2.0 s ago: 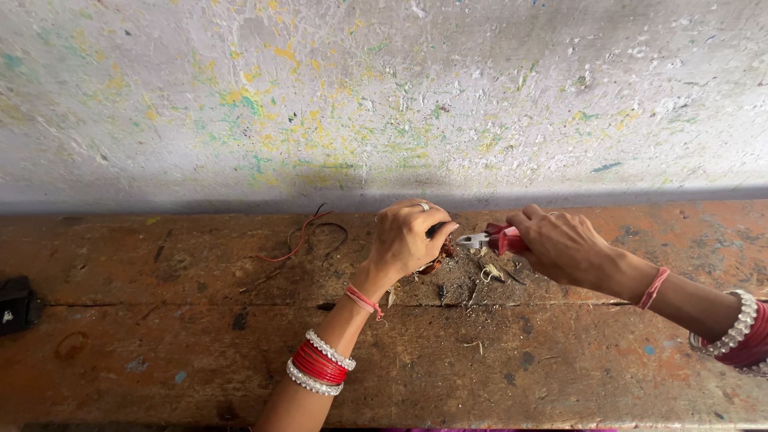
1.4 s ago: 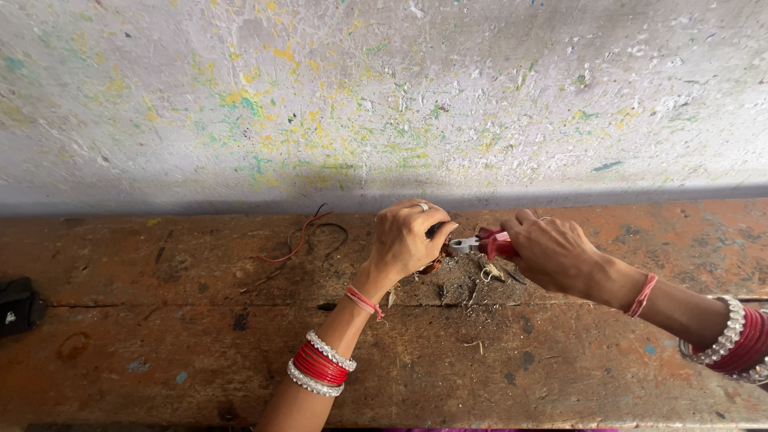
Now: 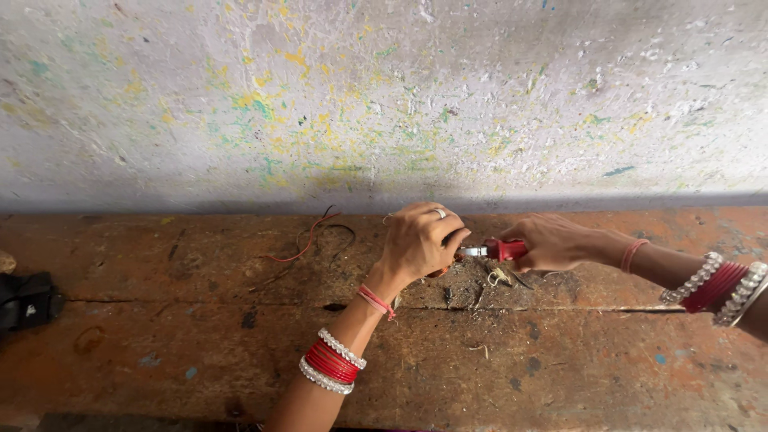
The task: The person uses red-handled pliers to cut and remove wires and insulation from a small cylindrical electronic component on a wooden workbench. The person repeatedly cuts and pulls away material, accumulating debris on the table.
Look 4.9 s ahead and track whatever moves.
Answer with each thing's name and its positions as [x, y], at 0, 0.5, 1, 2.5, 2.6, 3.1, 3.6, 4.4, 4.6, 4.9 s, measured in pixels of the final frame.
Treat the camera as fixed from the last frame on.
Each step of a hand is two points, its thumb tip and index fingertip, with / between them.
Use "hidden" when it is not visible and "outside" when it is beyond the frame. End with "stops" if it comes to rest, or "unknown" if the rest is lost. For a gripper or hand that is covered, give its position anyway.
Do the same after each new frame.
red-handled pliers: [505, 251] [504, 248] [503, 247] [508, 247] [504, 247] [502, 246] [505, 251] [506, 247] [505, 254] [514, 269]
right hand: [511, 266]/[503, 259] [512, 253]/[514, 241] [516, 249]/[520, 241] [522, 250]/[513, 229] [514, 250]/[510, 234] [514, 247]/[516, 234] [515, 258]/[517, 263] [520, 246]/[519, 238] [514, 259]/[544, 259] [545, 268]/[562, 269]

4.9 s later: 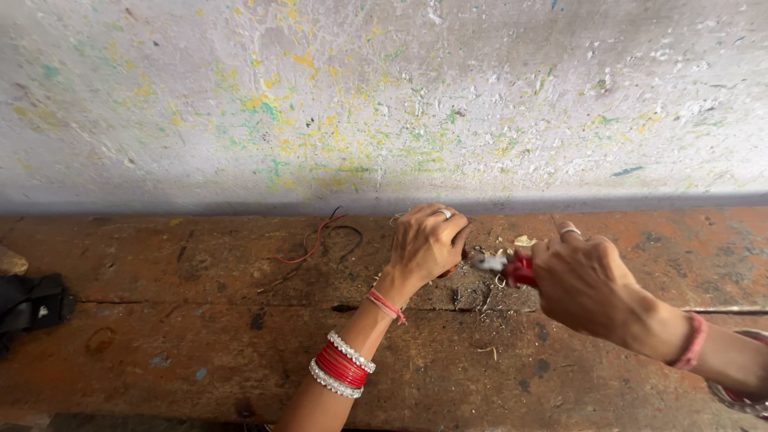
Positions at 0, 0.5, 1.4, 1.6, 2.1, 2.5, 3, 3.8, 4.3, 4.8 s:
red-handled pliers: [518, 270] [533, 249] [507, 239] [508, 238] [504, 236] [506, 236] [508, 237] [530, 269] stops
round motor stator with copper windings: [444, 254] [446, 253] [436, 253] [437, 253] [434, 252] [436, 254] [436, 256] [452, 240] [446, 246] [441, 244]
left hand: [468, 227]/[464, 228] [464, 214]/[454, 217] [457, 236]/[449, 219] [457, 237]/[448, 219] [454, 236]/[447, 218] [458, 235]/[450, 217] [457, 239]/[450, 222] [460, 240]/[464, 234] [448, 221]/[453, 214] [472, 235]/[465, 194]
right hand: [550, 269]/[566, 270] [544, 257]/[558, 243] [527, 251]/[517, 216] [525, 244]/[521, 219] [513, 239]/[523, 223] [530, 228]/[534, 229] [522, 237]/[521, 235] [550, 277]/[533, 249] [546, 291]/[528, 251] [545, 291]/[523, 250]

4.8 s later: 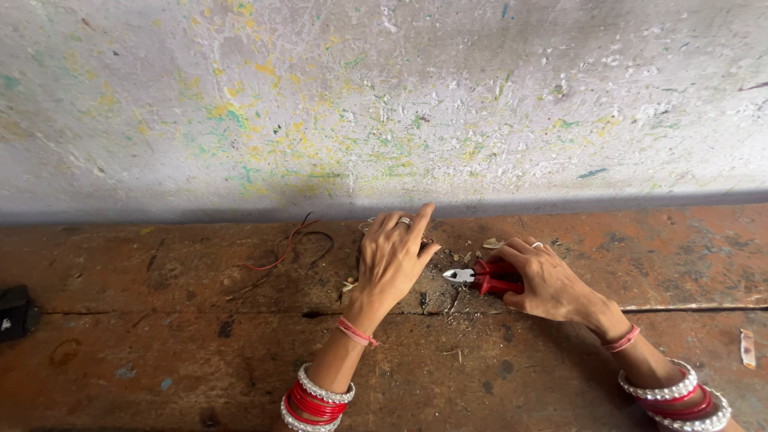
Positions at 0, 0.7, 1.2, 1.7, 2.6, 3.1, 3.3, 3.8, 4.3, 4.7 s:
red-handled pliers: [490, 277] [489, 274] [491, 273] [494, 276] [506, 275] stops
left hand: [437, 243]/[428, 202] [431, 234]/[416, 208] [412, 224]/[422, 204] [413, 228]/[424, 210] [418, 226]/[420, 217] [422, 229]/[427, 218] [418, 228]/[424, 217] [422, 230]/[426, 217] [422, 228]/[425, 215] [415, 227]/[422, 219]
right hand: [509, 297]/[487, 256] [510, 296]/[485, 255] [512, 295]/[487, 253] [535, 299]/[498, 257] [423, 251]/[427, 241] [435, 268]/[430, 260] [442, 258]/[434, 242] [444, 256]/[433, 249] [430, 254]/[432, 247] [440, 255]/[431, 241]

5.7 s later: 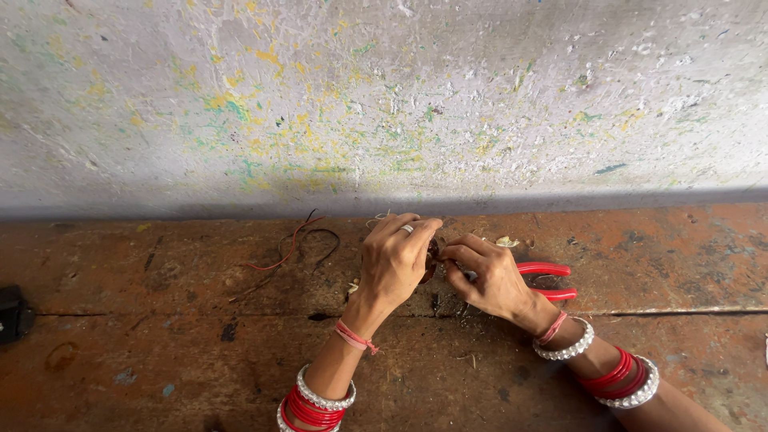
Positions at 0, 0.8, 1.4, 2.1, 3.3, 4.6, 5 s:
red-handled pliers: [524, 281] [524, 281] [524, 281] [511, 284] [492, 242] [460, 240] [466, 239]
round motor stator with copper windings: [425, 256] [428, 256] [433, 251] [428, 254] [415, 258] [407, 257] [409, 261]
left hand: [428, 230]/[437, 220] [426, 230]/[436, 215] [431, 234]/[438, 217] [423, 249]/[442, 223] [409, 224]/[421, 217] [407, 240]/[406, 224] [416, 245]/[408, 226]
right hand: [453, 265]/[445, 253] [451, 249]/[449, 239] [449, 253]/[442, 228] [499, 307]/[487, 249] [505, 248]/[510, 222] [474, 236]/[492, 226] [483, 243]/[503, 233]

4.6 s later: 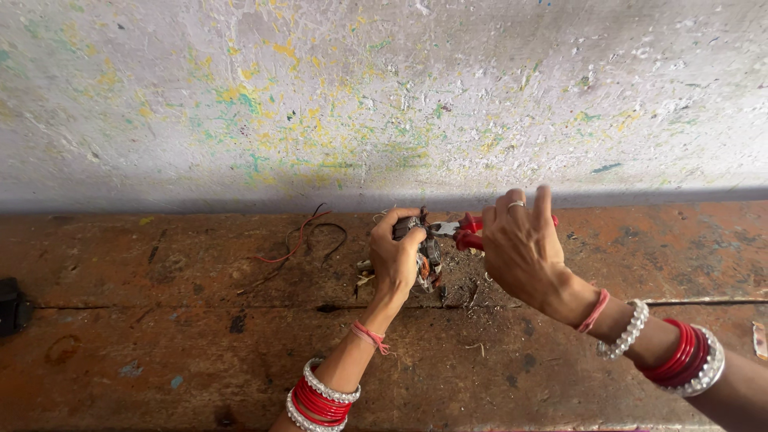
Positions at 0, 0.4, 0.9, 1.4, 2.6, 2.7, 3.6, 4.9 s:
red-handled pliers: [473, 232] [478, 231] [510, 248] [506, 253] [509, 250] [510, 250] [511, 253] [508, 248]
round motor stator with copper windings: [419, 250] [422, 254] [431, 258] stops
left hand: [419, 232]/[417, 217] [428, 238]/[421, 218] [435, 249]/[444, 229] [438, 244]/[446, 225] [442, 243]/[449, 224] stops
right hand: [485, 228]/[503, 219] [494, 236]/[513, 226] [523, 256]/[517, 253] [518, 260]/[516, 245] [527, 250]/[529, 239] [527, 252]/[523, 239] [532, 257]/[515, 252] [519, 252]/[519, 236]

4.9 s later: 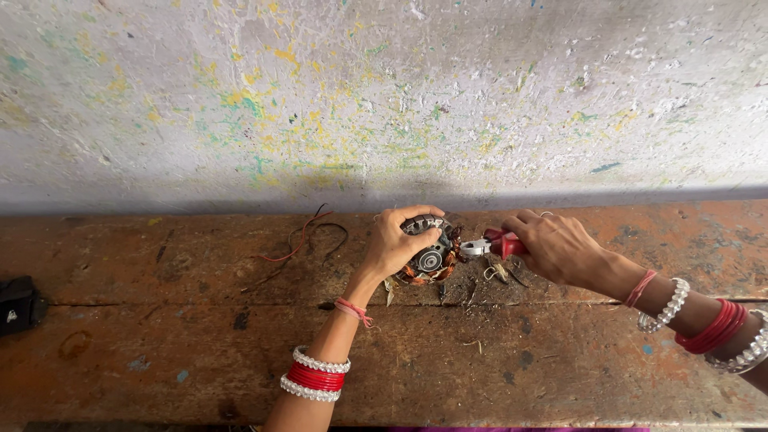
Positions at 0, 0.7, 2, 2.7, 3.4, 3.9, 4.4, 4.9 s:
red-handled pliers: [502, 244] [504, 249] [511, 270] [514, 271] stops
round motor stator with copper windings: [426, 251] [427, 251] [442, 240] [437, 245] stops
left hand: [437, 235]/[441, 220] [438, 235]/[442, 220] [475, 251]/[458, 212] [462, 245]/[454, 213] [455, 242]/[460, 215] [456, 243]/[453, 218] [453, 239]/[447, 221] [457, 239]/[445, 219]
right hand: [512, 247]/[512, 232] [522, 250]/[520, 252] [520, 282]/[516, 251] [522, 280]/[524, 258] stops

